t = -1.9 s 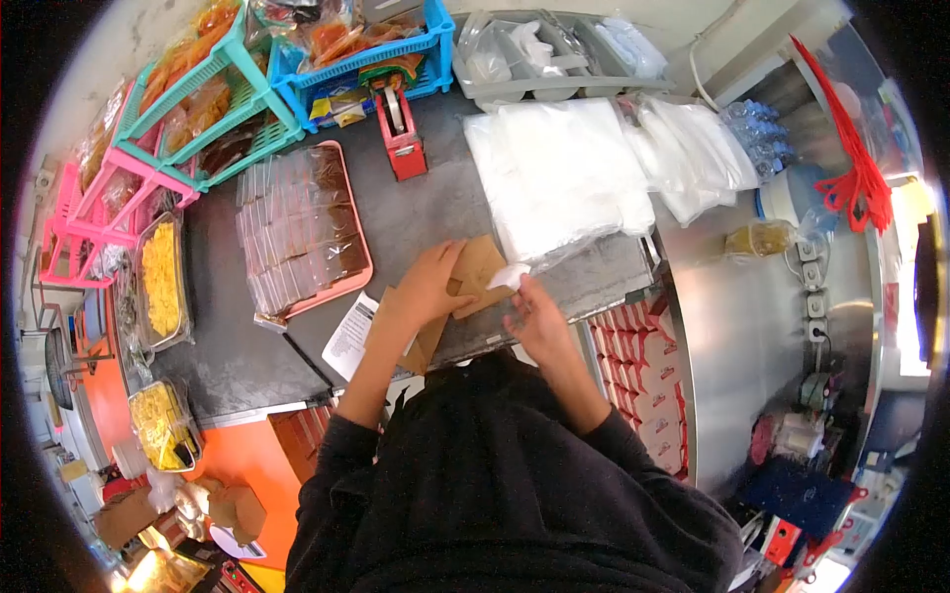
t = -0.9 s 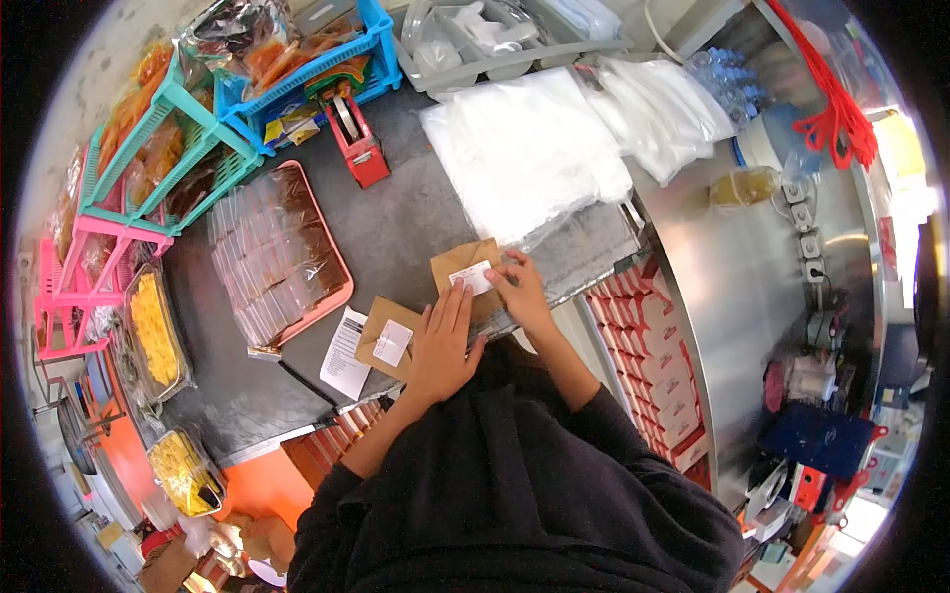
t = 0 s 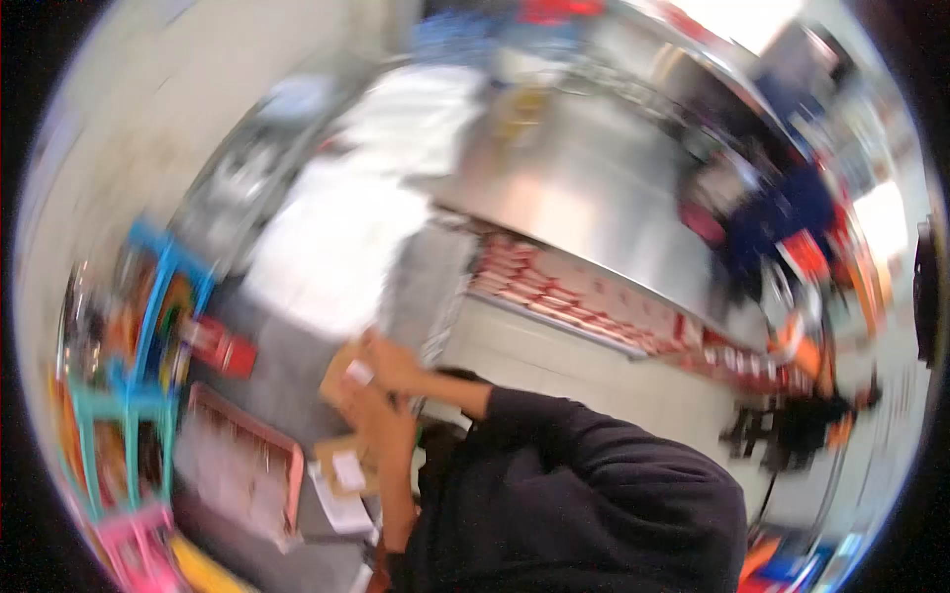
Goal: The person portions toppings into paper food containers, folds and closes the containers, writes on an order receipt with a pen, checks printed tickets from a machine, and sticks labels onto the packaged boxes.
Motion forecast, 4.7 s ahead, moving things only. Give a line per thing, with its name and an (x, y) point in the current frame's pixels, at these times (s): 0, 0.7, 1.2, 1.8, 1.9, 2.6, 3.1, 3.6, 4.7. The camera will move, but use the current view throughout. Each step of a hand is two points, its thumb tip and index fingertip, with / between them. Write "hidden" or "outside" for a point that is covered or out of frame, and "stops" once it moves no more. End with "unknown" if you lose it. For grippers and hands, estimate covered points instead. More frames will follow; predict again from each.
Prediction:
left hand: (400, 395)/(358, 376) (494, 239)/(467, 220) (701, 154)/(705, 146) (732, 158)/(737, 156) (731, 152)/(733, 147) (723, 118)/(717, 104) (730, 135)/(725, 124) (740, 165)/(741, 164) (613, 253)/(621, 241)
right hand: (355, 360)/(364, 344) (650, 232)/(645, 229) (698, 234)/(697, 231) (697, 238)/(695, 235) (695, 240)/(693, 237) (696, 236)/(696, 234) (696, 237)/(695, 235) (695, 236)/(696, 238) (690, 209)/(687, 209)

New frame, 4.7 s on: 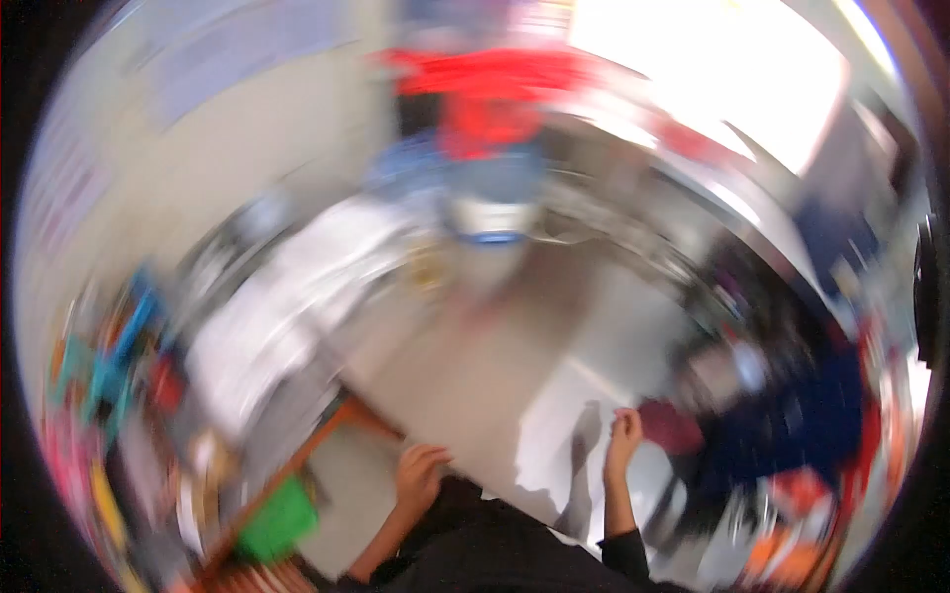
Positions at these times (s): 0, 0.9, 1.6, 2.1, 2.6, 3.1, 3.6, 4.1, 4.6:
brown paper food box: (211, 454) (211, 454) (211, 454) (211, 454) (211, 454) (211, 454) (211, 454) (193, 461) (150, 427)
brown paper food box: hidden (178, 523) (191, 498) (192, 489) (192, 489) (192, 489) (192, 489) (178, 490) (178, 465)
small white label sticker: hidden (204, 457) (204, 457) (204, 457) (204, 457) (204, 457) (204, 457) (185, 459) (145, 426)
white printed order receipt: hidden (170, 546) (199, 530) (210, 521) stops
left hand: (433, 466)/(446, 457) outside (216, 539)/(201, 526) unknown
right hand: (619, 422)/(614, 421) (231, 577)/(216, 564) (194, 514)/(164, 483) unknown

